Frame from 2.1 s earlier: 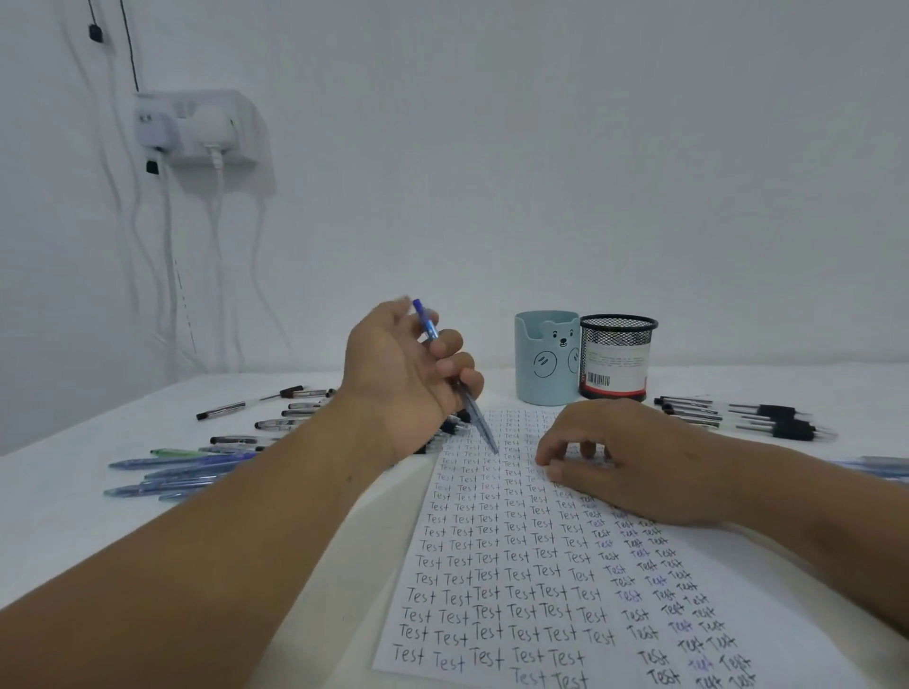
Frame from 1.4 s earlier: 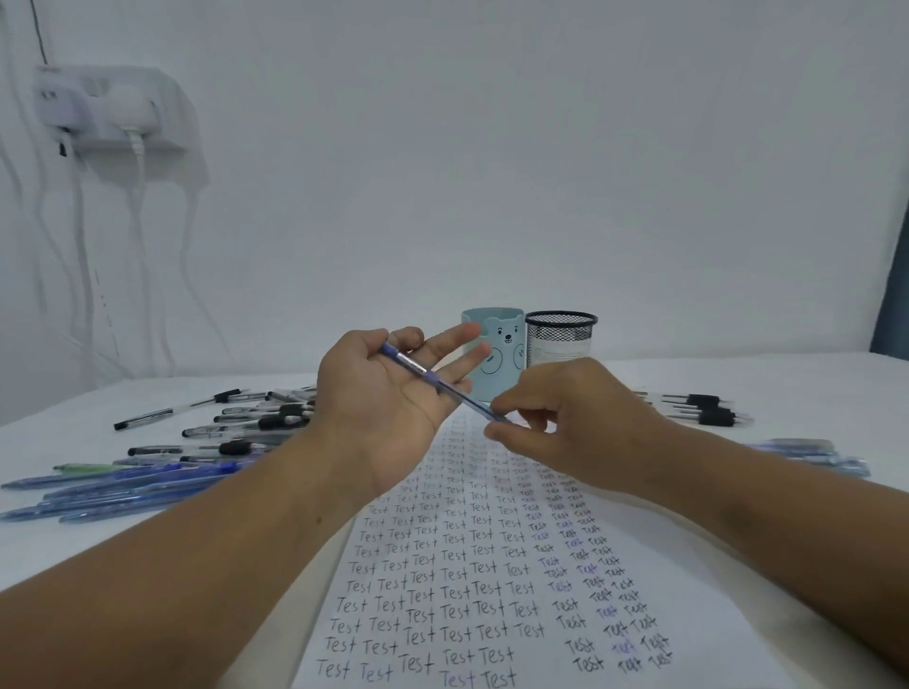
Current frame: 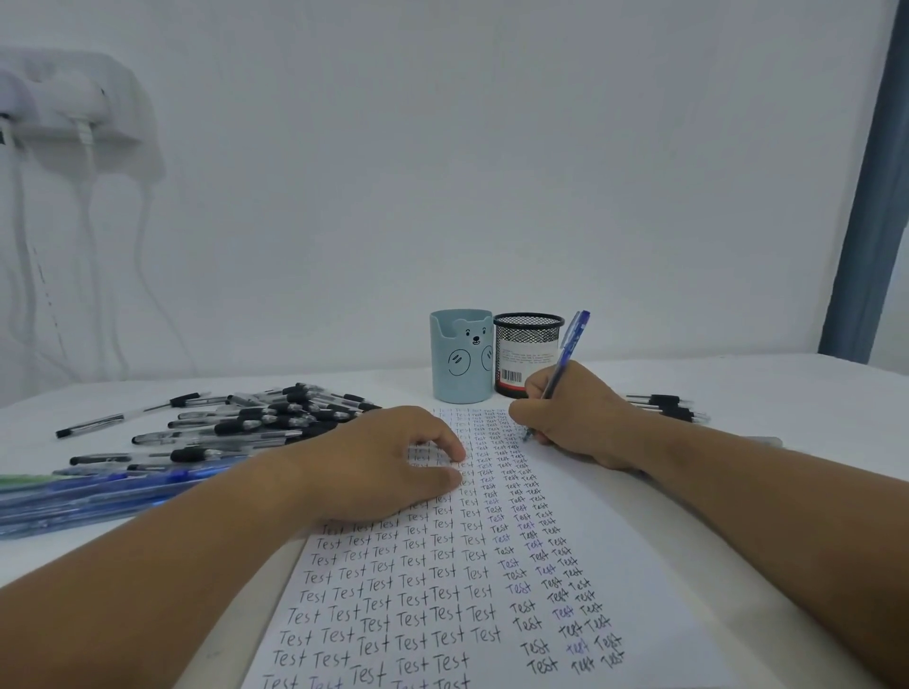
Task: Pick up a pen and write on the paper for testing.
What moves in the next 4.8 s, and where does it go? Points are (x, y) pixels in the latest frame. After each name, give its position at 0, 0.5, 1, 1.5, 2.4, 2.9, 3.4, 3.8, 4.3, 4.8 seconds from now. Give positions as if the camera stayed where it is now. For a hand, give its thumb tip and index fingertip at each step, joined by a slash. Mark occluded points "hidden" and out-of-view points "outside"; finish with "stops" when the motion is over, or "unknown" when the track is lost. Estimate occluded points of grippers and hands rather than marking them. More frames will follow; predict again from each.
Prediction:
blue ballpoint pen: (557, 375) (560, 373) (560, 371) (557, 371) (567, 326) (513, 350) (614, 410) (624, 408) (700, 436) (700, 436)
left hand: (465, 470)/(468, 457) (465, 471)/(469, 457) (464, 470)/(470, 456) (464, 473)/(469, 456) (464, 473)/(469, 456) (464, 474)/(470, 457) (465, 476)/(472, 458) (465, 476)/(472, 456) (465, 476)/(474, 457) (312, 440)/(337, 429)
right hand: (519, 413)/(543, 414) (519, 409)/(544, 411) (521, 408)/(549, 407) (523, 407)/(548, 406) (518, 318)/(546, 359) (514, 355)/(514, 387) (611, 406)/(597, 404) (630, 408)/(614, 409) (674, 410)/(652, 434) (441, 463)/(448, 456)

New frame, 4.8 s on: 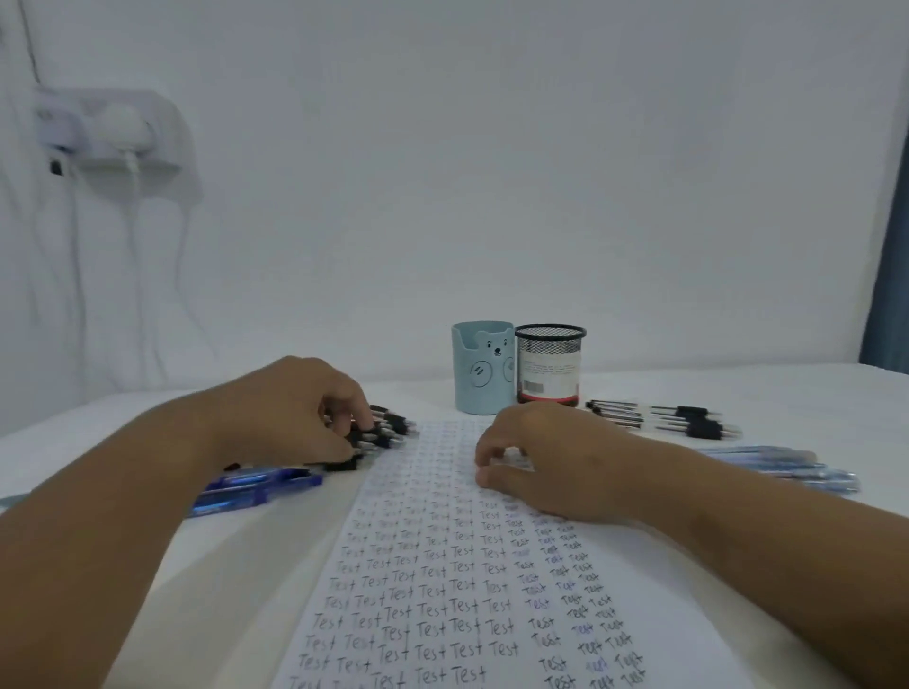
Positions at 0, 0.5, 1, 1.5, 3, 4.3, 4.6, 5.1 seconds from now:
clear pen with black grip: hidden hidden (364, 429) (418, 354) (599, 370) (580, 384) stops
left hand: (349, 448)/(372, 437) (374, 462)/(376, 454) (383, 438)/(390, 440) (355, 332)/(350, 315) (488, 475)/(487, 464) stops
right hand: (472, 473)/(479, 466) (481, 471)/(485, 466) (482, 471)/(484, 464) (498, 399)/(482, 410) (524, 403)/(547, 425) (545, 433)/(568, 437) (543, 433)/(568, 435) (546, 432)/(578, 431)

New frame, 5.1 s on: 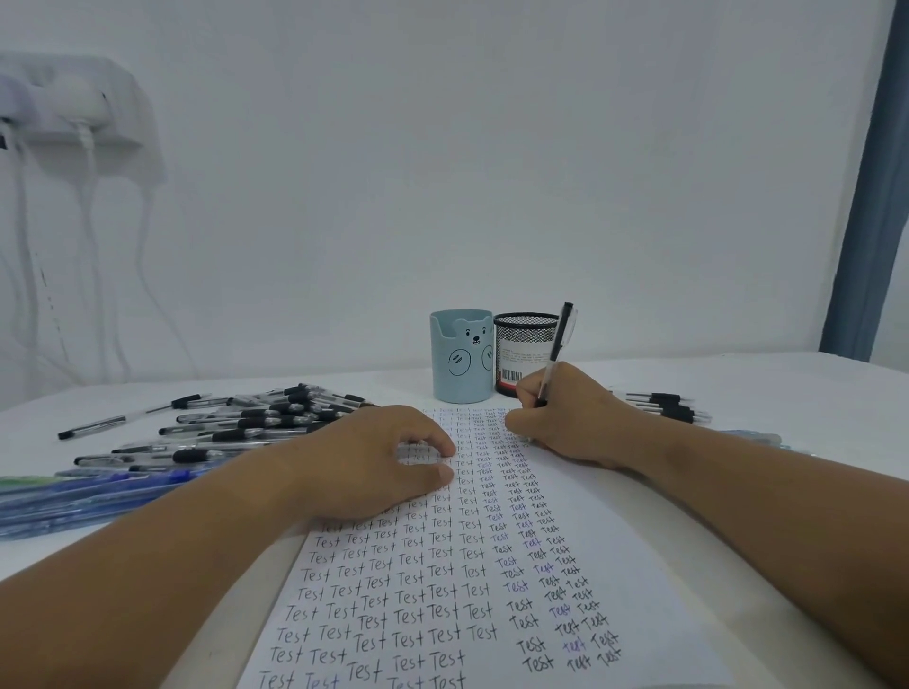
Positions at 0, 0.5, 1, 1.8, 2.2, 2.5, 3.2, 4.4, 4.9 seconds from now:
clear pen with black grip: (548, 369) (547, 368) (547, 370) (502, 369) (526, 380) (610, 386) (628, 395) hidden hidden
blue ballpoint pen: hidden hidden hidden hidden hidden hidden hidden (351, 383) (401, 381)
left hand: (454, 466)/(457, 449) (454, 468)/(457, 450) (455, 469)/(457, 450) (455, 470)/(458, 450) (455, 469)/(460, 448) (456, 470)/(461, 451) (332, 427)/(355, 427) (297, 312)/(308, 339) (349, 332)/(357, 348)
right hand: (515, 420)/(547, 418) (517, 418)/(546, 418) (518, 417)/(543, 417) (505, 373)/(497, 380) (526, 380)/(514, 376) (619, 382)/(609, 386) (450, 463)/(449, 455) (502, 406)/(478, 399) (459, 419)/(456, 395)

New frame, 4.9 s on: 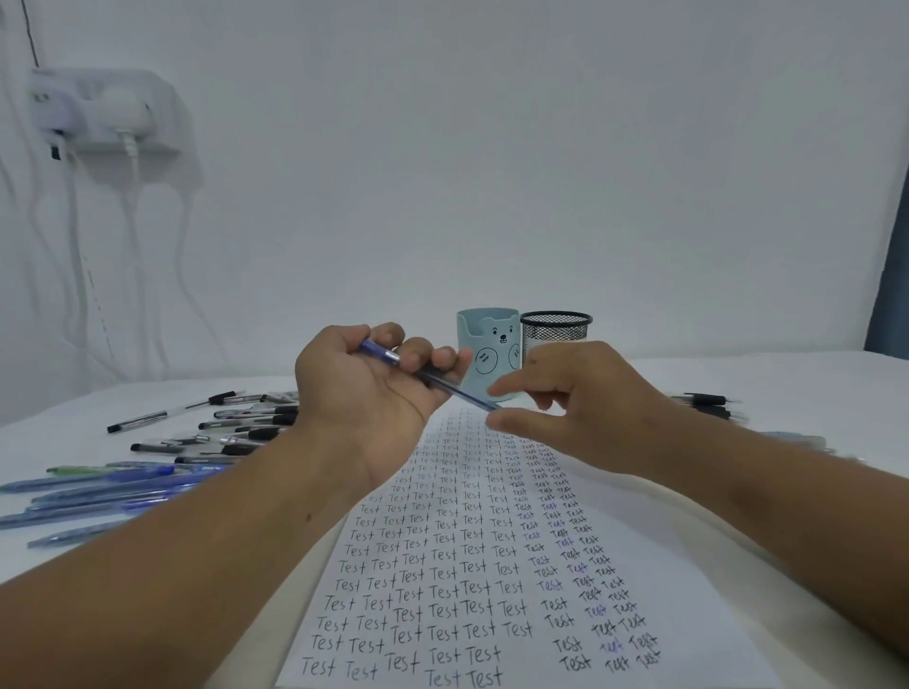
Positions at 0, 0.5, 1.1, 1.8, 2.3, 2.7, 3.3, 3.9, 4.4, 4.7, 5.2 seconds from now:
blue ballpoint pen: (432, 378) (618, 360) (597, 378) (593, 380) (595, 379) (594, 379) (596, 378) (597, 376) (587, 327) (566, 370) (714, 420)
left hand: (381, 330)/(389, 345) (502, 445)/(508, 432) (499, 471)/(500, 455) (499, 472)/(502, 456) stops
right hand: (489, 416)/(485, 393) (555, 384)/(576, 397) (548, 423)/(578, 424) (546, 426)/(578, 427) (548, 422)/(578, 427) (548, 422)/(580, 425) (550, 419)/(583, 420) (550, 416)/(588, 416) (563, 322)/(560, 332) (554, 368)/(578, 397) (700, 413)/(665, 419)

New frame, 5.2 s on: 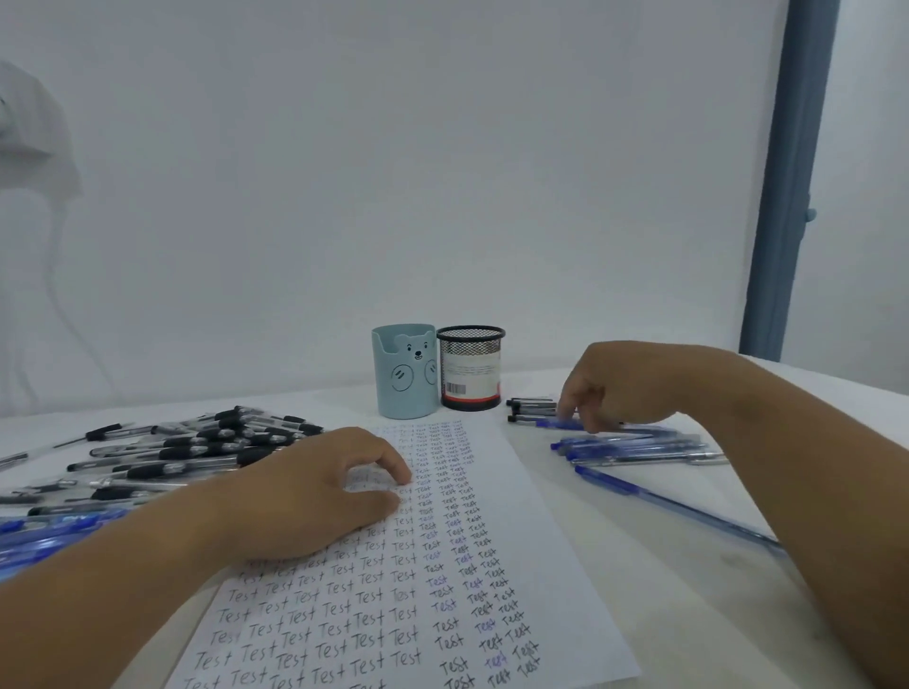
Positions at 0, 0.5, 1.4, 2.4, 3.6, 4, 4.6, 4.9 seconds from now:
blue ballpoint pen: (604, 426) (632, 442) hidden hidden hidden hidden hidden hidden
clear pen with black grip: hidden hidden (117, 504) (227, 397) (439, 369) (483, 385) (502, 387) (498, 390)
left hand: (405, 492)/(415, 478) (408, 492)/(415, 478) (167, 516)/(197, 494) (225, 325)/(222, 323) (392, 423)/(388, 423) (414, 453)/(415, 430) (404, 489)/(402, 470) (402, 488)/(401, 472)
right hand: (594, 419)/(564, 427) (615, 496)/(570, 447) (389, 493)/(378, 472) (390, 495)/(379, 479) (496, 308)/(399, 389) (424, 400)/(446, 407) (441, 434)/(478, 436) (458, 441)/(486, 442)

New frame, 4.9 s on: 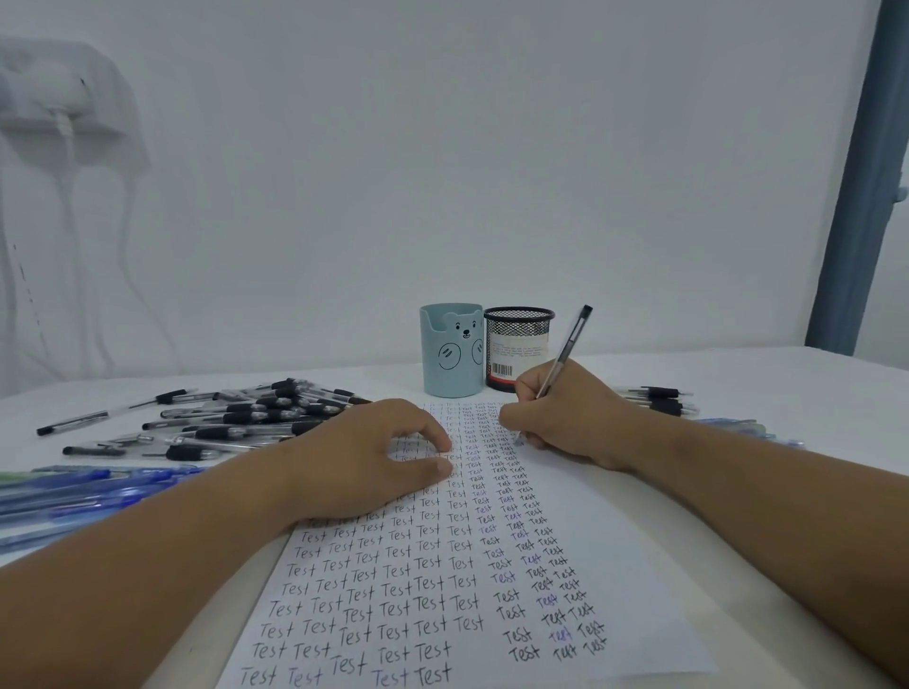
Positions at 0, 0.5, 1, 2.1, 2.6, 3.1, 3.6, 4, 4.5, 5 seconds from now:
clear pen with black grip: (555, 369) (554, 371) (553, 368) (558, 368) (560, 363) (512, 357) (529, 373) (605, 385) (610, 387) (618, 390)
left hand: (456, 463)/(453, 447) (455, 463)/(454, 446) (454, 462)/(453, 449) (455, 463)/(455, 446) (454, 463)/(454, 447) (452, 464)/(454, 448) (454, 463)/(455, 446) (456, 464)/(458, 449) (428, 435)/(435, 424) (222, 495)/(237, 473)
right hand: (509, 420)/(540, 422) (505, 420)/(537, 421) (506, 419)/(543, 414) (512, 418)/(551, 412) (491, 373)/(537, 411) (494, 357)/(516, 383) (523, 382)/(509, 379) (611, 392)/(598, 385) (500, 415)/(494, 408) (442, 456)/(438, 455)

